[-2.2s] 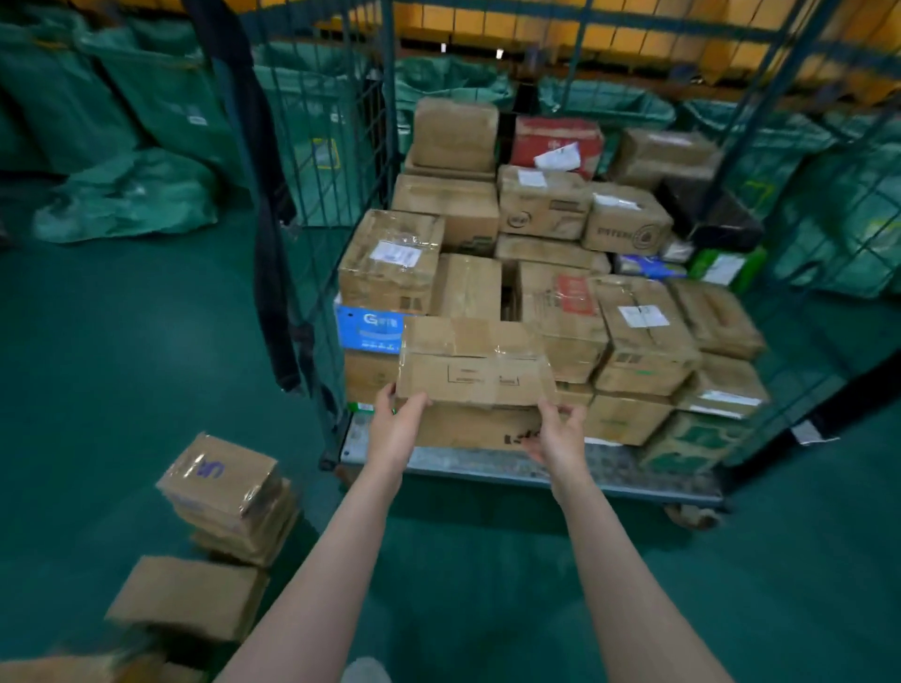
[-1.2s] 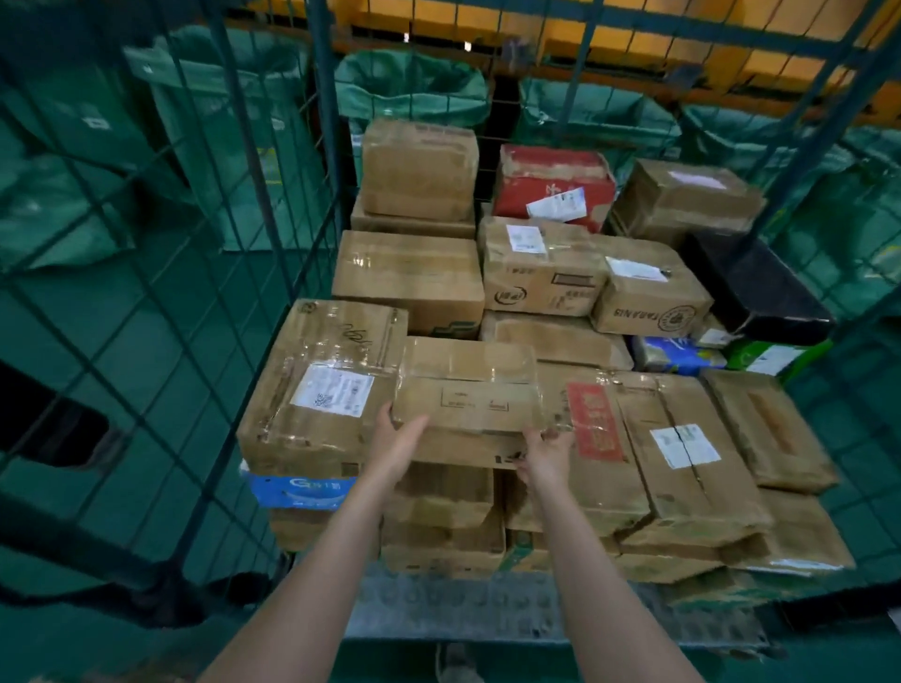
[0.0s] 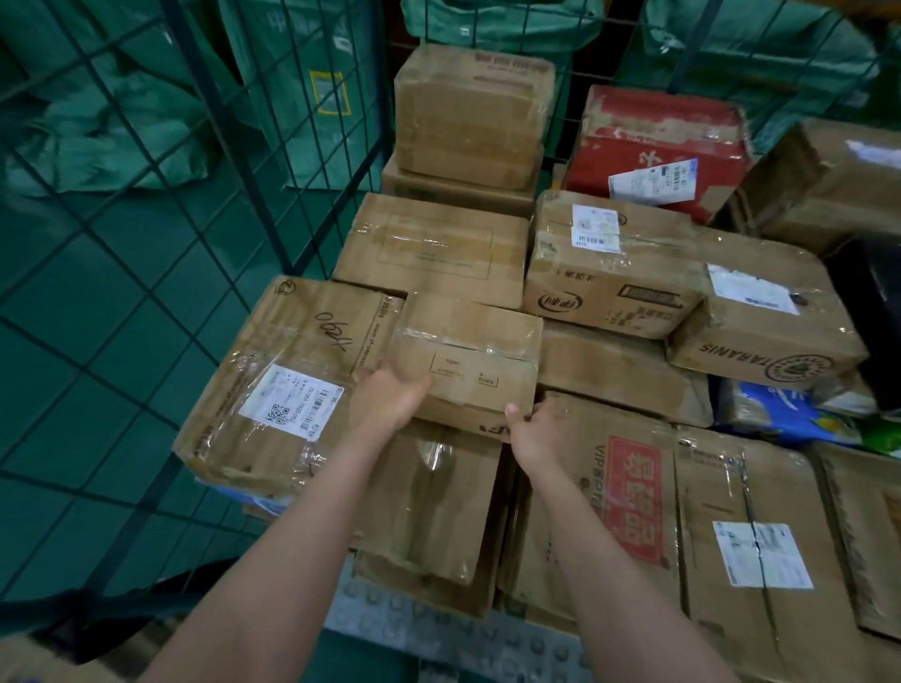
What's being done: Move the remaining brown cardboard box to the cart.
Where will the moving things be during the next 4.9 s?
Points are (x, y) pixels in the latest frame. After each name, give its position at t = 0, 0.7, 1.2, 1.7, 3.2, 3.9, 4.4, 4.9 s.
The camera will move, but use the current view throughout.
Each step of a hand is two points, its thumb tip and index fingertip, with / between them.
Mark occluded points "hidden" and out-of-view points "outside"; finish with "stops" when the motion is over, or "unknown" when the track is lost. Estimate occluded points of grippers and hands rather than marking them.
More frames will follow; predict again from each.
left hand: (429, 374)/(392, 364) (421, 398)/(387, 370) (343, 438)/(334, 427) (79, 681)/(91, 647) outside outside unknown
right hand: (506, 404)/(524, 405) (518, 399)/(545, 398) (423, 429)/(426, 412) (177, 612)/(168, 613) outside outside outside unknown

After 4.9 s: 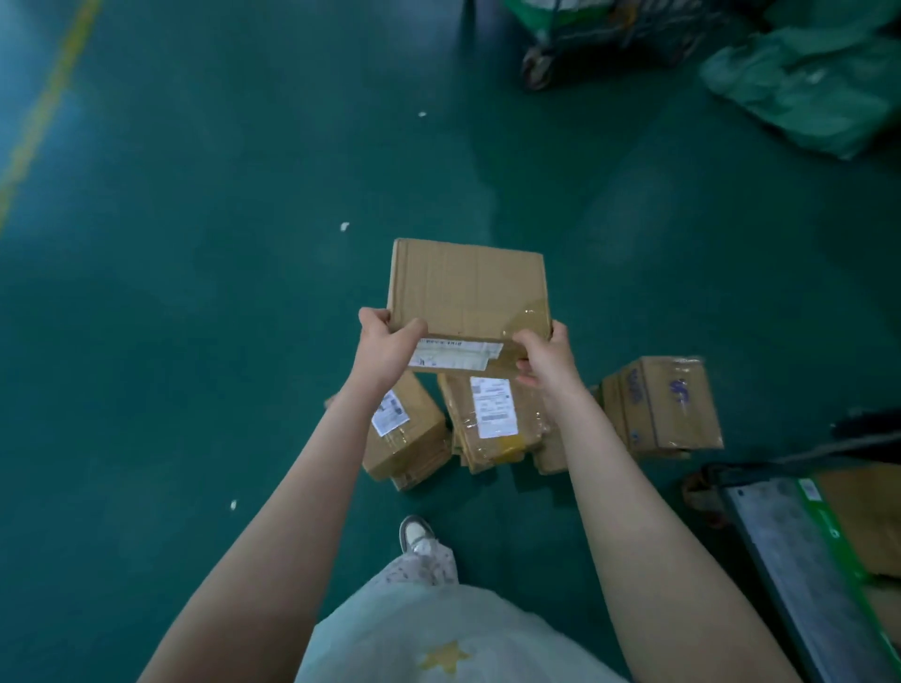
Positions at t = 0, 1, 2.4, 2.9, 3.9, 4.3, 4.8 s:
plain brown box with white side label: (469, 299) outside outside outside outside stops
left hand: (420, 321)/(393, 310) outside outside outside outside (817, 510)/(768, 485) (604, 510)/(567, 499)
right hand: (518, 335)/(533, 321) outside outside outside outside (885, 520)/(890, 513) (649, 488)/(637, 483)

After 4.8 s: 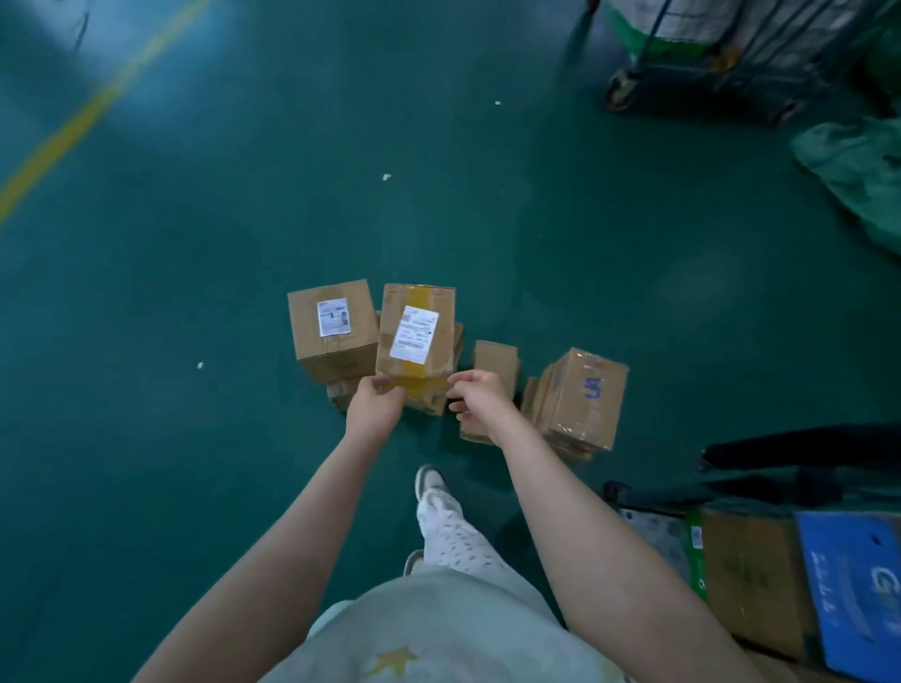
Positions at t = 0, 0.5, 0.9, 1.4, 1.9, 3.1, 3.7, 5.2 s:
cube-shaped brown box with top label and green print: (335, 327) (335, 327) (335, 327) (336, 318) (316, 297) (440, 168) (574, 428) outside
left hand: (404, 387)/(388, 378) (350, 296)/(342, 295) (315, 302)/(310, 303) (310, 348)/(297, 353) (297, 318)/(281, 326) (375, 111)/(373, 120) (525, 343)/(515, 333) outside
right hand: (455, 390)/(446, 381) (402, 300)/(392, 298) (359, 309)/(360, 309) (365, 336)/(390, 327) (346, 303)/(359, 300) (497, 176)/(522, 187) (673, 536)/(691, 536) unknown

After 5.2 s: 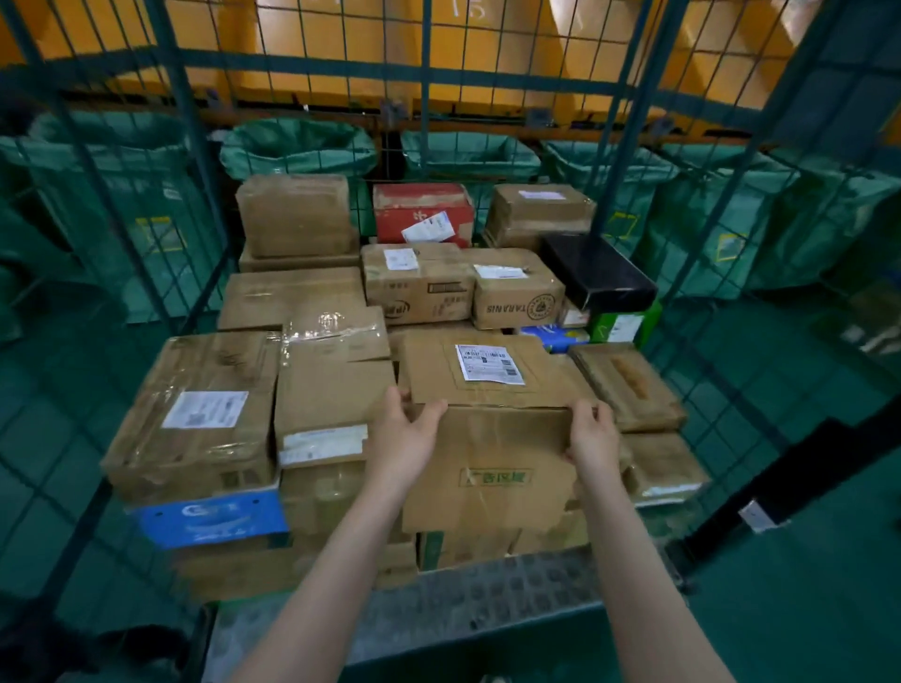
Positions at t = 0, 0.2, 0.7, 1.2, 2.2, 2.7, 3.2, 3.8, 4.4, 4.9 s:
cube-shaped brown box with top label and green print: (489, 415) (507, 396) (504, 339) (447, 309) (440, 308) (440, 308) (440, 308) (440, 308) (440, 308) hidden
left hand: (438, 394)/(418, 395) (475, 340)/(449, 350) (478, 292)/(458, 303) (420, 314)/(411, 307) (391, 395)/(400, 403) (351, 418)/(354, 432) (353, 412)/(367, 424) (387, 452)/(399, 456) outside/(290, 676) outside
right hand: (576, 399)/(577, 400) (592, 351)/(589, 359) (575, 292)/(572, 301) (505, 313)/(510, 305) (430, 364)/(442, 375) (389, 400)/(393, 411) (394, 396)/(398, 400) (427, 429)/(421, 431) (324, 595)/(329, 598) outside

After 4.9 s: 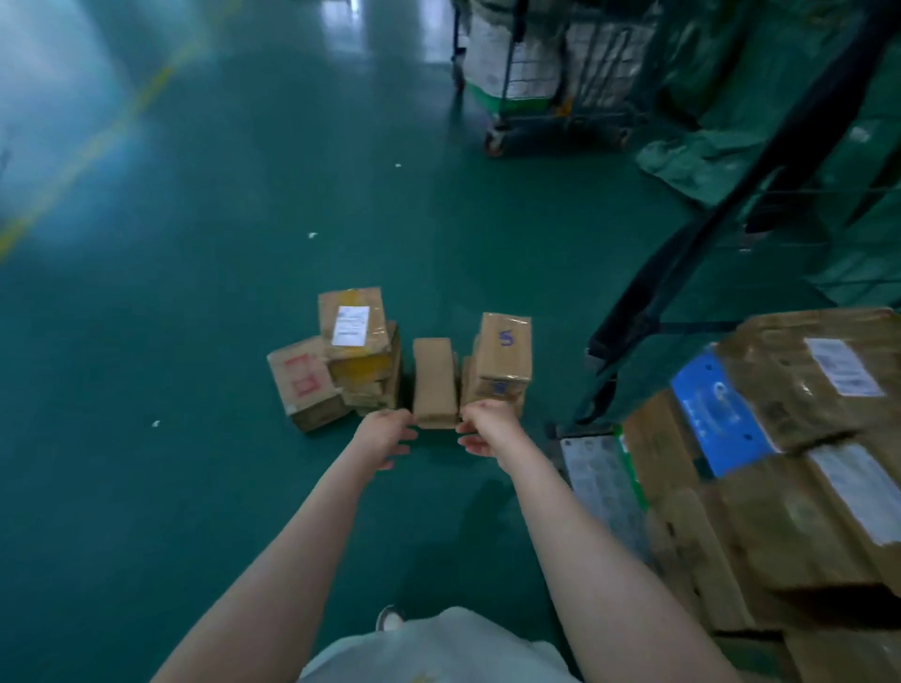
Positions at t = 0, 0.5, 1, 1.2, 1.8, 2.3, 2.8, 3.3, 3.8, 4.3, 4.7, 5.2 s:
brown box with red VIP logo: (308, 380) (308, 380) (308, 380) (308, 380) (308, 380) (308, 380) (307, 379) (269, 301) (226, 174) (241, 165) (232, 261) (318, 468)
left hand: (410, 415)/(418, 419) (290, 392)/(295, 397) (245, 274)/(254, 279) (239, 274)/(250, 281) (235, 250)/(244, 259) (274, 319)/(277, 324) (273, 356)/(273, 353) (242, 272)/(236, 269) (168, 136)/(172, 137) (177, 117)/(189, 114) (177, 193)/(205, 186) (292, 339)/(313, 328)
right hand: (468, 414)/(462, 413) (343, 387)/(339, 390) (306, 289)/(303, 289) (296, 283)/(289, 282) (280, 280)/(276, 275) (298, 368)/(298, 372) (288, 394)/(308, 407) (259, 315)/(287, 330) (226, 200)/(267, 218) (238, 189)/(287, 209) (202, 317)/(247, 329) (264, 588)/(330, 651)

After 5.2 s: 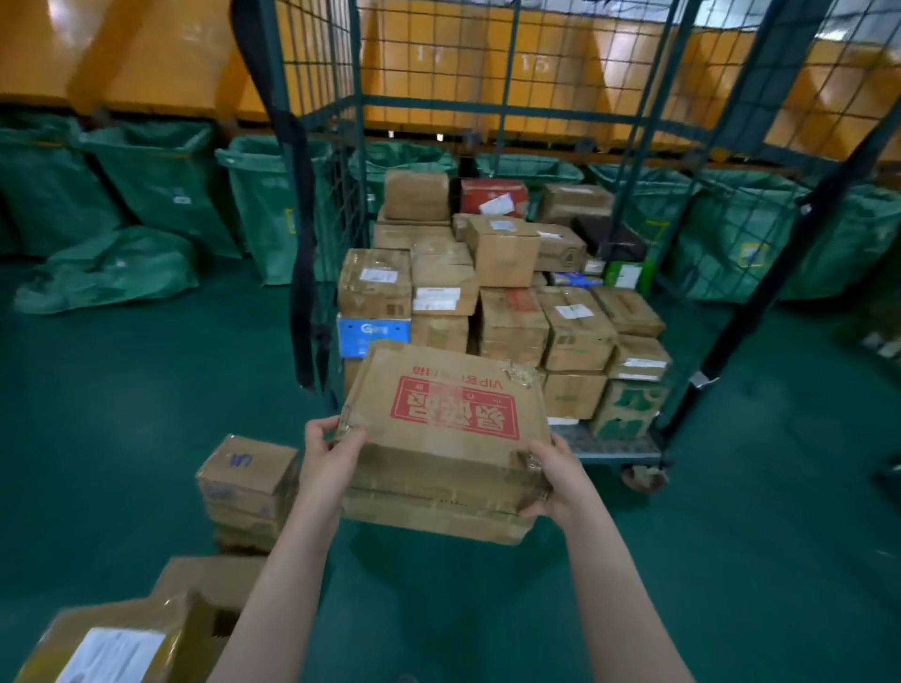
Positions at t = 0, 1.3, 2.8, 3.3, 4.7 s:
brown box with red VIP logo: (446, 430) (560, 272) (539, 250) (546, 255) hidden
left hand: (362, 420)/(348, 417) (524, 277)/(512, 281) (510, 262)/(485, 270) (492, 291)/(468, 305) (227, 474)/(197, 511)
right hand: (511, 442)/(530, 430) (595, 276)/(601, 277) (554, 258)/(564, 255) (513, 288)/(509, 285) (264, 426)/(253, 426)

